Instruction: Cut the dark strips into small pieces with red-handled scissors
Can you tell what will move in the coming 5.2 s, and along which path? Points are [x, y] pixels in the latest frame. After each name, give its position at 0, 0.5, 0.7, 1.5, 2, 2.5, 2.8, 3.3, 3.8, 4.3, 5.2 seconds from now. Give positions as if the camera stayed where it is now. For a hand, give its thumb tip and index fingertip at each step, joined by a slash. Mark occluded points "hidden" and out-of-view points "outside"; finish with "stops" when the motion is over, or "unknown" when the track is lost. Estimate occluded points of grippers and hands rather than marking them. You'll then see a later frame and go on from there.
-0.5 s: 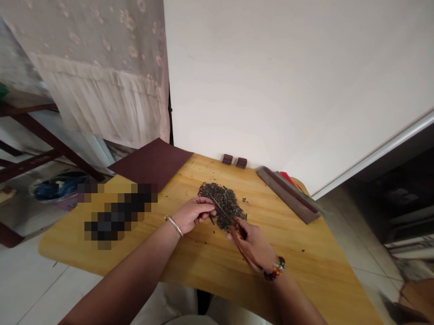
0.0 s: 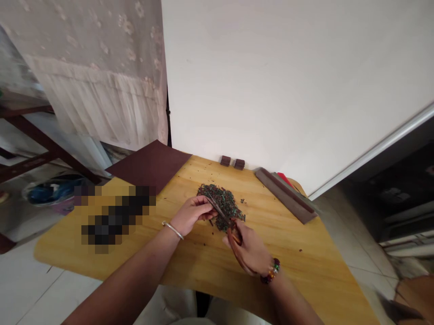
right hand: [225, 238]/[230, 234] [226, 231]/[233, 242] [228, 232]/[232, 232] [226, 232]/[231, 225] [223, 229]/[230, 230] [225, 228]/[231, 222] [226, 227]/[231, 227] [225, 227]/[231, 231] [227, 229]/[232, 222] [229, 229]/[232, 227] [227, 228]/[232, 223]

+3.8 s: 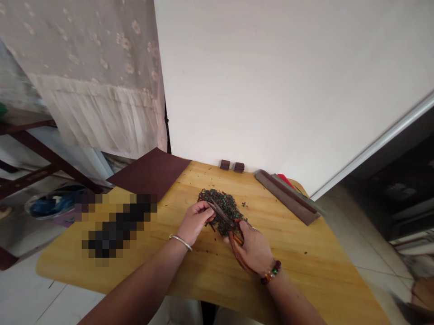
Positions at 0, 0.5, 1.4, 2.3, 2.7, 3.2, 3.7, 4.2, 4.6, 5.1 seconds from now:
left hand: [218, 208]/[215, 211] [218, 211]/[214, 215] [216, 207]/[212, 208] [218, 207]/[214, 210] [217, 207]/[213, 209] [217, 213]/[215, 216] [218, 215]/[213, 217] [214, 216]/[213, 214] [214, 221]/[213, 219] [217, 214]/[212, 216]
right hand: [230, 234]/[234, 227] [232, 234]/[235, 232] [229, 233]/[235, 227] [229, 233]/[233, 230] [231, 232]/[236, 225] [234, 235]/[238, 237] [231, 237]/[238, 236] [233, 236]/[239, 232] [232, 242]/[239, 238] [233, 235]/[238, 230]

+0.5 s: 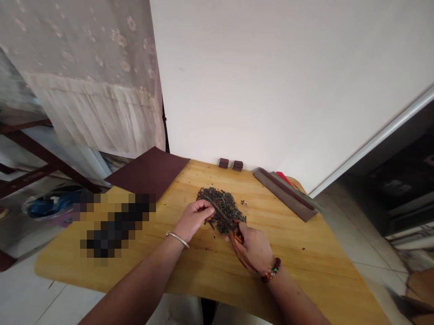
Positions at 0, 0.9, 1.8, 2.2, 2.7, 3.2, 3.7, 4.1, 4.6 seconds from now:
left hand: [217, 209]/[213, 213] [214, 205]/[210, 207] [217, 206]/[212, 208] [216, 205]/[212, 207] [216, 212]/[214, 214] [217, 213]/[212, 215] [213, 214]/[212, 213] [213, 219]/[212, 218] [216, 212]/[211, 214]

